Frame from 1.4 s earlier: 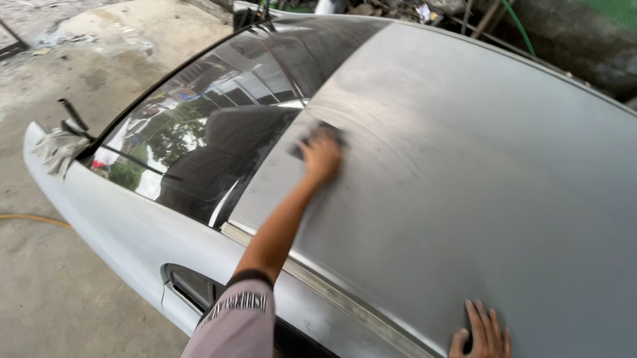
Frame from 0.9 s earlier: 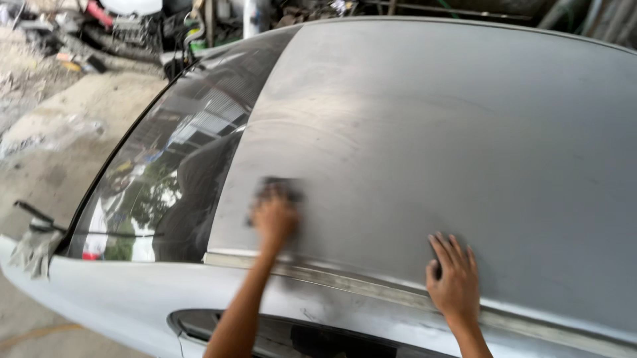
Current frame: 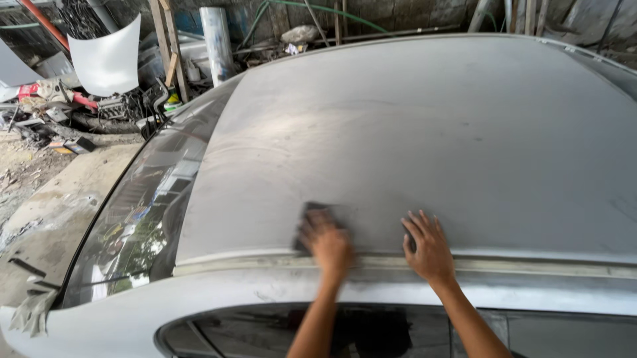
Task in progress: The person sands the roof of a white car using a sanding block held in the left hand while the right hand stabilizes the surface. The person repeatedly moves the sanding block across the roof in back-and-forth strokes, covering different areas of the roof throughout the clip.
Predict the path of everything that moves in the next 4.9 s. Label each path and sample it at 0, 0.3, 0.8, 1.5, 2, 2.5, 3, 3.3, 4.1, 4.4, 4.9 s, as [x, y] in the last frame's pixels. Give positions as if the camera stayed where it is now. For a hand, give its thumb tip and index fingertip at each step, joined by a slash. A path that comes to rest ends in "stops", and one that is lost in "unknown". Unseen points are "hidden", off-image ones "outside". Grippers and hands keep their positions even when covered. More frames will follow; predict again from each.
black sandpaper pad: [317, 229] [265, 230] [281, 223] [243, 226] [236, 220] [255, 200] [333, 189] [318, 183] [355, 175] [336, 165] [288, 195]
left hand: [337, 231]/[319, 214] [290, 219]/[272, 206] [300, 217]/[283, 203] [277, 211]/[258, 197] [270, 199]/[256, 189] [277, 193]/[268, 182] [341, 199]/[335, 182] [334, 191]/[325, 176] [360, 191]/[357, 170] [357, 179]/[349, 159] [312, 198]/[302, 179]
right hand: [406, 237]/[406, 220] [403, 238]/[403, 222] [406, 252]/[406, 252] [407, 264]/[412, 269] [421, 275]/[424, 279] [428, 281]/[430, 283] [434, 288]/[435, 287] [433, 286]/[435, 286] [434, 290]/[438, 291] [435, 289]/[435, 285] [422, 258]/[424, 235]

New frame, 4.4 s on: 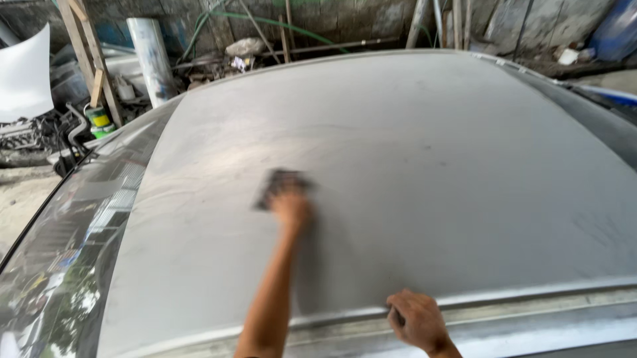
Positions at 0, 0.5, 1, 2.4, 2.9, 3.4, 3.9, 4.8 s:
black sandpaper pad: [284, 191] [236, 228] [177, 285] [160, 286] [270, 305] [362, 290] [374, 264] [313, 279]
left hand: [307, 203]/[297, 183] [262, 228]/[249, 209] [207, 263]/[187, 247] [172, 293]/[167, 280] [259, 314]/[262, 296] [355, 348]/[362, 316] [314, 285]/[310, 256] [247, 275]/[240, 257]
right hand: [392, 307]/[392, 303] [376, 279]/[376, 255] [374, 262]/[377, 240] [323, 277]/[314, 259] [289, 343]/[287, 296] [376, 325]/[379, 291] [386, 291]/[374, 265] [323, 288]/[302, 270]

